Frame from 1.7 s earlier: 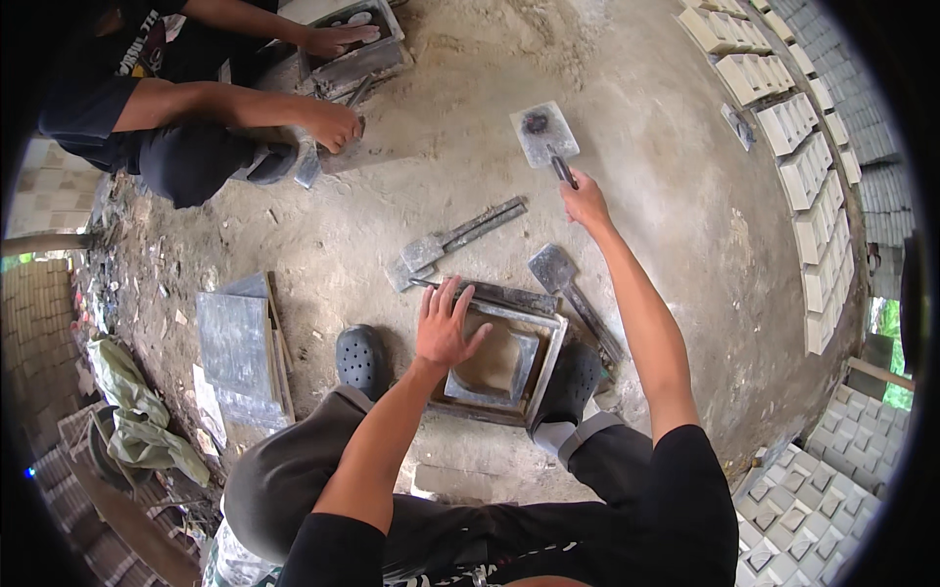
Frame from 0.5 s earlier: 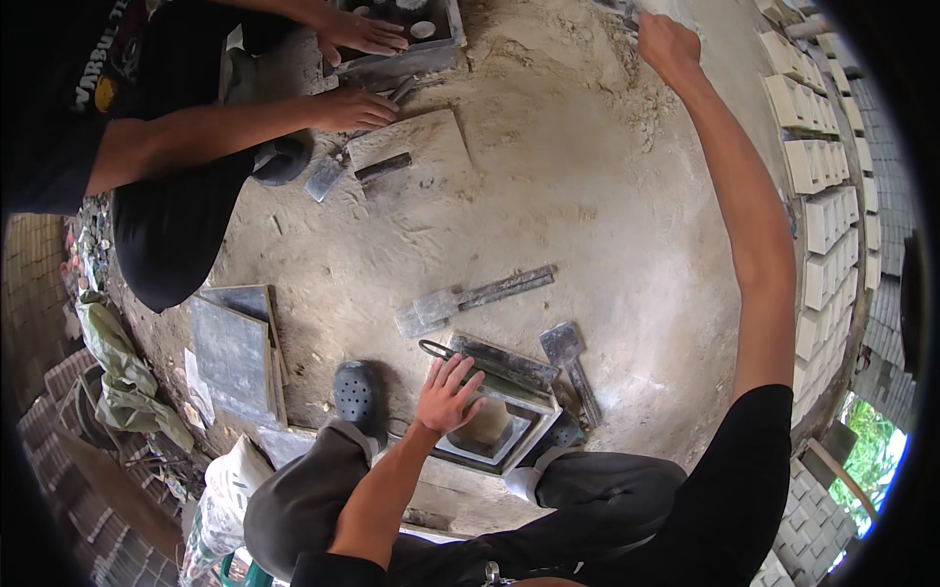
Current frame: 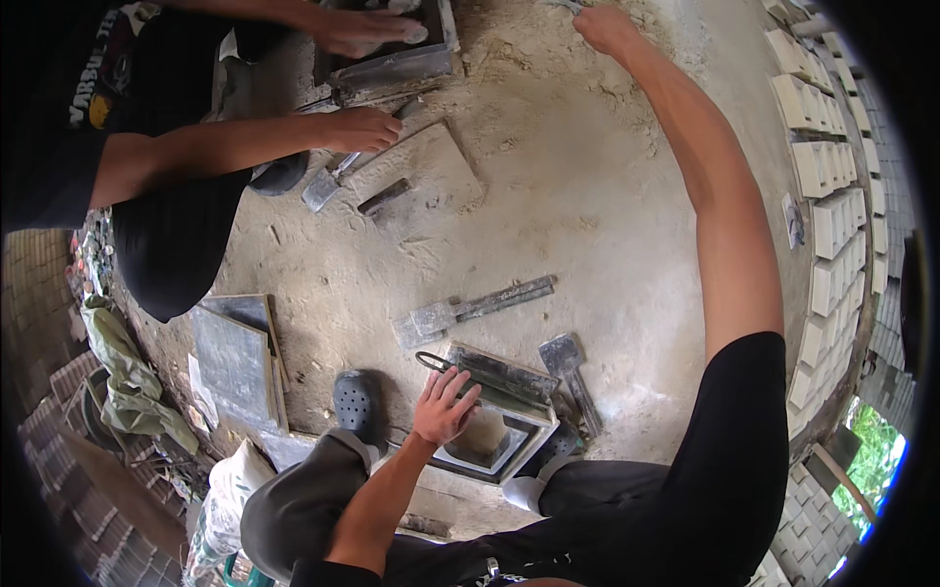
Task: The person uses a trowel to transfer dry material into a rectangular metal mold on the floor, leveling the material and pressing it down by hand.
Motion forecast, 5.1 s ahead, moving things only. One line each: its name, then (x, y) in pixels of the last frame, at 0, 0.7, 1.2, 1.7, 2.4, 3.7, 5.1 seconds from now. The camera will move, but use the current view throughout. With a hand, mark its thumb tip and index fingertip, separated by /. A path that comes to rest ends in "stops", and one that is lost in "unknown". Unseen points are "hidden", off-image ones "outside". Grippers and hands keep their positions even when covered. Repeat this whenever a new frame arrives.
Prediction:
square metal trowel with dark handle: (566, 4) (636, 22) (620, 87) (650, 119) (617, 96) (558, 83) (613, 111)
right hand: (585, 30)/(590, 32) (648, 57)/(643, 41) (638, 145)/(638, 123) (622, 150)/(634, 139) (599, 162)/(607, 138) (589, 141)/(582, 119) (612, 165)/(615, 145)

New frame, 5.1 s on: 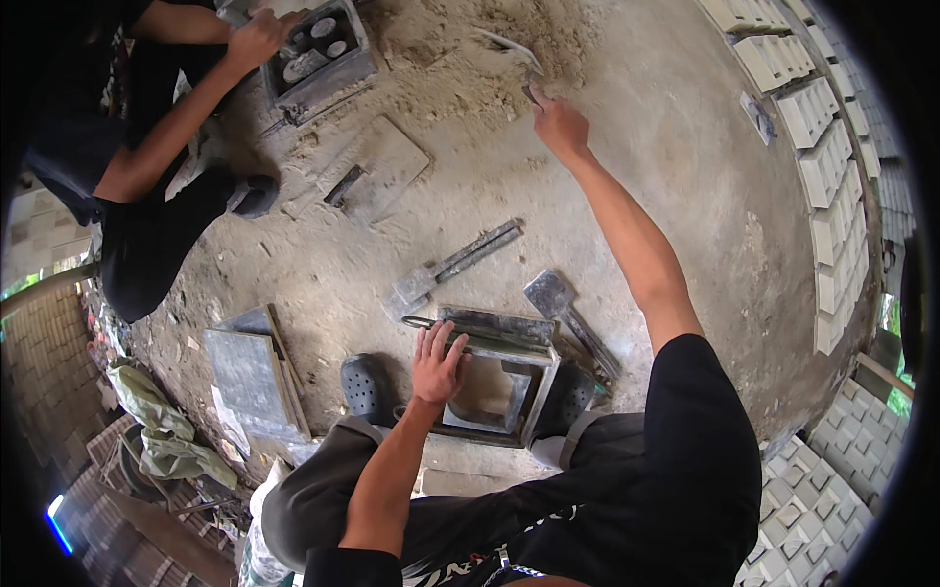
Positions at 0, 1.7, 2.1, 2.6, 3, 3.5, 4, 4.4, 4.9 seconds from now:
square metal trowel with dark handle: (520, 57) (514, 116) (536, 144) (551, 319) (489, 426) (481, 415) stops
left hand: (466, 356)/(465, 337) (467, 348)/(464, 330) (465, 346)/(465, 326) (415, 345)/(409, 324) (406, 339)/(418, 318) (471, 316)/(485, 310) (468, 312)/(480, 316) (470, 317)/(478, 311) (451, 336)/(460, 314)
right hand: (536, 104)/(535, 87) (531, 140)/(530, 134) (552, 176)/(554, 164) (586, 374)/(588, 345) (516, 462)/(517, 441) (500, 446)/(504, 424) (493, 438)/(489, 420) stops

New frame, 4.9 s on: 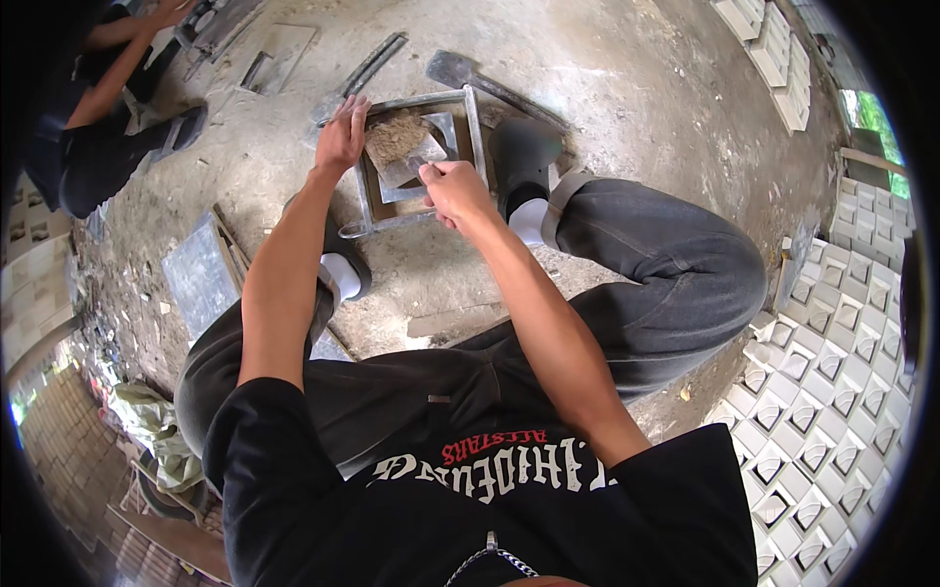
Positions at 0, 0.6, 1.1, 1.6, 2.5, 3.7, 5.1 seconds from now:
square metal trowel with dark handle: (408, 153) (416, 157) (454, 168) (470, 150) (487, 147) (390, 22) (442, 160)
left hand: (359, 114)/(366, 103) (352, 136)/(350, 113) (384, 160)/(383, 132) (405, 159)/(398, 131) (424, 169)/(405, 125) (429, 162)/(424, 131) (420, 60)/(437, 78)
right hand: (422, 169)/(420, 174) (441, 171)/(443, 171) (479, 179)/(485, 184) (485, 183)/(492, 182) (515, 189)/(519, 179) (401, 30)/(406, 27) (486, 186)/(483, 176)

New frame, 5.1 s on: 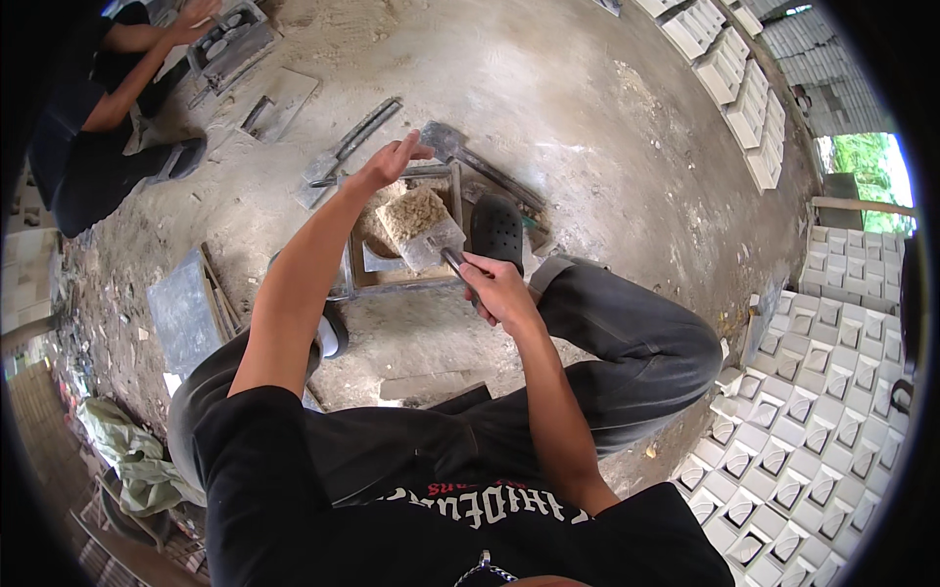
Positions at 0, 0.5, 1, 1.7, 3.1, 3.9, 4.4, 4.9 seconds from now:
square metal trowel with dark handle: (429, 238) (438, 226) (441, 223) (454, 250) (497, 259) (510, 253) (510, 254) (501, 245)
left hand: (417, 133)/(430, 150) (432, 144)/(439, 164) (433, 151)/(440, 167) (403, 183)/(405, 175) (390, 187)/(373, 187) (441, 270)/(436, 257) (433, 280)/(437, 260) (436, 267)/(434, 265)
right hand: (467, 267)/(465, 255) (468, 248)/(465, 242) (470, 241)/(461, 247) (487, 281)/(485, 274) (528, 291)/(531, 276) (535, 291)/(534, 277) (531, 292)/(534, 276) (527, 290)/(531, 274)

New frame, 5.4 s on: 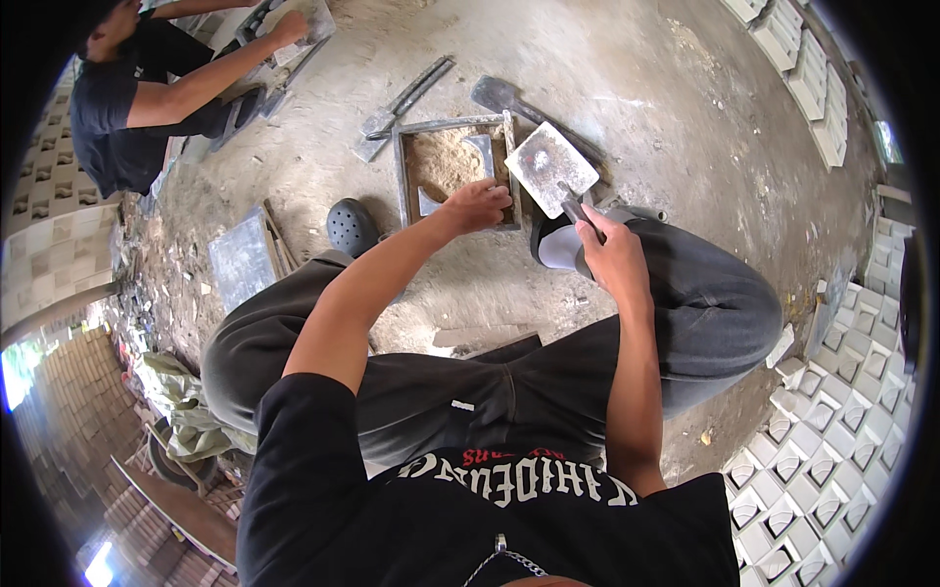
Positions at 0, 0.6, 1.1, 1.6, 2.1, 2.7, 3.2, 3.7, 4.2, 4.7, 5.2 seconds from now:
square metal trowel with dark handle: (557, 178) (557, 180) (559, 182) (553, 180) (500, 191) (518, 166) (523, 152) (454, 61) (407, 16) (429, 26) (497, 101)
left hand: (490, 216)/(487, 216) (476, 229)/(461, 223) (459, 219)/(442, 217) (441, 228)/(410, 227) (436, 221)/(421, 212) (471, 247)/(466, 221) (507, 260)/(507, 218) (473, 244)/(480, 195) (472, 247)/(488, 209) (476, 248)/(489, 202) (448, 241)/(404, 195)
right hand: (583, 224)/(588, 210) (583, 224)/(587, 210) (583, 224)/(586, 211) (573, 224)/(577, 209) (538, 239)/(536, 220) (556, 227)/(556, 205) (557, 210)/(561, 192) (469, 71)/(473, 68) (413, 19)/(414, 26) (463, 36)/(464, 32) (559, 119)/(553, 107)

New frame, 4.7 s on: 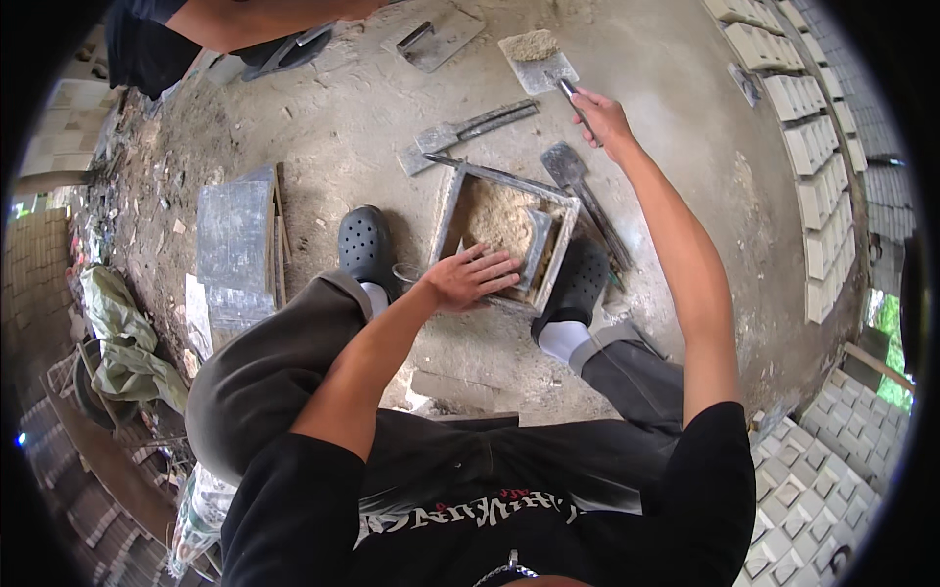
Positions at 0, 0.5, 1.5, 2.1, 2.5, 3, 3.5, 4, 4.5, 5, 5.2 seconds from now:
square metal trowel with dark handle: (545, 69) (585, 198) (490, 270) (543, 272) (611, 294) (621, 287) (641, 276) (650, 282) (644, 276) (639, 278) (634, 281)
left hand: (488, 312)/(521, 278) (465, 298)/(441, 236) (471, 286)/(445, 206) (473, 287)/(455, 217) (478, 296)/(443, 245) (534, 294)/(496, 283) (498, 287)/(475, 281) (494, 276)/(470, 274) (485, 276)/(470, 274) (532, 305)/(516, 295) (534, 307)/(514, 299)
right hand: (574, 100)/(572, 92) (633, 248)/(628, 226) (538, 278)/(535, 263) (588, 287)/(587, 279) (656, 325)/(654, 304) (666, 319)/(657, 300) (682, 310)/(677, 287) (687, 317)/(680, 294) (677, 306)/(674, 284) (672, 312)/(667, 292) (670, 314)/(665, 293)

